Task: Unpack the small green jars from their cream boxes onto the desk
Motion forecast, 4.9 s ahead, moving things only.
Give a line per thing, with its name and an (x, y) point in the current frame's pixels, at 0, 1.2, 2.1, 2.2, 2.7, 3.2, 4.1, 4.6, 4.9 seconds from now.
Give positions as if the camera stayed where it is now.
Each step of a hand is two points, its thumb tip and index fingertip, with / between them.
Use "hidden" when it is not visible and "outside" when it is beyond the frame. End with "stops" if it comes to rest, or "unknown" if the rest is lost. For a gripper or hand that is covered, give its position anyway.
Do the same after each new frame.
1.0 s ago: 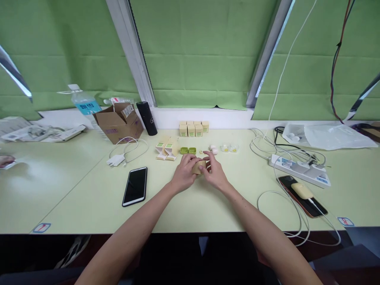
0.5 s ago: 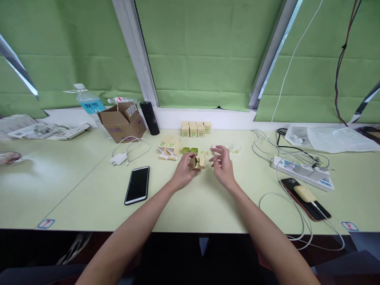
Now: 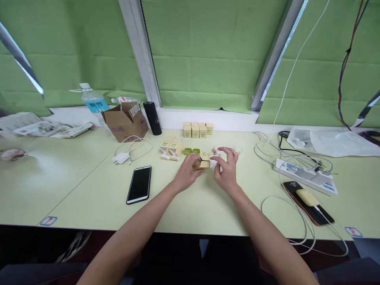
cream box with green label: (202, 163) (200, 164) (189, 153) (190, 153) (199, 153) (208, 157) (208, 155) (211, 152) (210, 156)
small green jar: hidden (203, 163) (212, 163) (210, 166) (210, 169) stops
left hand: (203, 170)/(201, 162) (196, 166)/(204, 156) (192, 157)/(186, 145) (194, 156)/(186, 146) (192, 151)/(194, 151) (197, 156)/(196, 154) (206, 166)/(197, 155) (208, 168)/(201, 156) (202, 165)/(202, 158)
right hand: (219, 166)/(209, 160) (203, 166)/(204, 165) (216, 160)/(217, 161) (214, 163)/(213, 164) (210, 160)/(210, 154) (214, 158)/(211, 153) (210, 159)/(212, 152) (214, 155)/(212, 152) (214, 155)/(213, 152)

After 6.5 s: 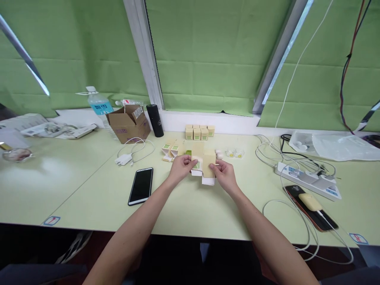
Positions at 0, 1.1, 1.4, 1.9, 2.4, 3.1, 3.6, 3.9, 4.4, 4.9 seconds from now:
cream box with green label: (202, 160) (166, 171) (164, 166) stops
small green jar: (211, 172) (211, 172) (213, 170) (208, 169) (209, 169) (210, 162) (196, 153) (198, 154) stops
clear plastic lid: hidden hidden hidden hidden hidden (209, 175) (215, 168) (231, 159) stops
left hand: (198, 160)/(194, 164) (172, 156)/(170, 153) (206, 174)/(210, 160) (208, 176)/(208, 166) (210, 176)/(210, 169) (211, 165)/(210, 156) (199, 154)/(193, 150) (200, 156)/(195, 151) (202, 156)/(196, 151) (201, 157)/(199, 154)
right hand: (210, 163)/(208, 163) (224, 160)/(220, 159) (220, 169)/(215, 164) (210, 168)/(208, 168) (213, 165)/(210, 167) (215, 159)/(216, 160) (221, 171)/(219, 173) (235, 162)/(232, 162) (235, 162)/(233, 154) (227, 155)/(226, 149)

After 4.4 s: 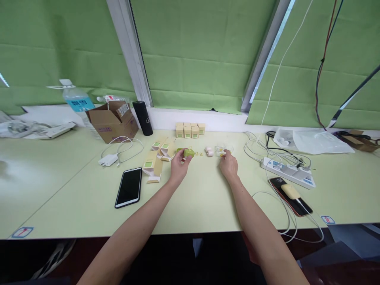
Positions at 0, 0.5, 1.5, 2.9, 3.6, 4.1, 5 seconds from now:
small white rounded insert: hidden hidden (196, 156) (195, 160) (195, 160) (198, 158) (211, 156)
left hand: (192, 154)/(187, 150) (192, 155)/(189, 152) (193, 157)/(193, 149) (192, 161)/(195, 155) (192, 162)/(196, 156) (197, 163)/(196, 153) (190, 160)/(187, 151)
right hand: (225, 159)/(223, 152) (217, 153)/(216, 147) (198, 160)/(195, 153) (197, 164)/(193, 157) (197, 165)/(192, 157) (197, 162)/(195, 156) (216, 160)/(212, 153)

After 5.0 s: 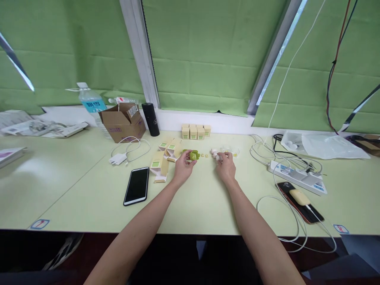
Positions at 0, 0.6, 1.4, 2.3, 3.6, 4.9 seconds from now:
small green jar: (194, 156) (195, 156) (196, 155) (203, 159) stops
left hand: (196, 161)/(193, 152) (197, 160)/(194, 152) (199, 160)/(195, 151) (195, 156)/(195, 165) (196, 155)/(197, 162) (198, 156)/(202, 160)
right hand: (221, 162)/(217, 155) (219, 163)/(217, 157) (218, 158)/(217, 153) (200, 165)/(202, 154) (200, 165)/(201, 154) (201, 165)/(200, 159)

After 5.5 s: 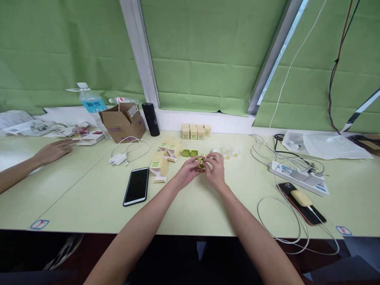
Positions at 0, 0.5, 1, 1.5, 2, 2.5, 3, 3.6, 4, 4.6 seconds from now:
small green jar: (201, 162) (191, 155) (186, 160) stops
left hand: (202, 162)/(204, 158) (195, 156)/(189, 152) (189, 165)/(186, 163) (186, 167)/(187, 165) (184, 164)/(185, 162) (181, 163)/(184, 164) (181, 165)/(183, 159) (197, 168)/(199, 167) (198, 169)/(201, 170) (200, 169)/(203, 171)
right hand: (206, 162)/(201, 163) (212, 161)/(208, 163) (210, 165)/(207, 166) (212, 167)/(208, 168) (213, 167)/(209, 168) (213, 167)/(209, 168) (213, 167)/(209, 168) (213, 161)/(210, 159) (212, 146)/(211, 142) (211, 137)/(209, 127)

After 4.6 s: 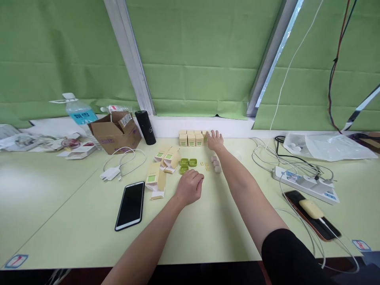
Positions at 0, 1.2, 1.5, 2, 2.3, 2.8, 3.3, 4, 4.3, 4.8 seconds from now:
cream box with green label: (206, 135) (206, 161) (202, 178) (201, 176) (203, 178) (204, 177) stops
left hand: (200, 180)/(203, 182) (190, 169)/(191, 162) (202, 185)/(204, 167) (203, 183)/(199, 171) (200, 181)/(200, 172) (195, 181)/(202, 168) (200, 169)/(197, 164) (203, 180)/(204, 167) (197, 181)/(207, 171) (200, 180)/(201, 167)
right hand: (210, 143)/(207, 132) (211, 164)/(209, 156) (212, 182)/(199, 173) (210, 176)/(205, 166) (205, 179)/(206, 165) (205, 180)/(209, 163) (207, 177)/(208, 162) (209, 174)/(209, 164) (207, 180)/(208, 164) (216, 175)/(219, 160)

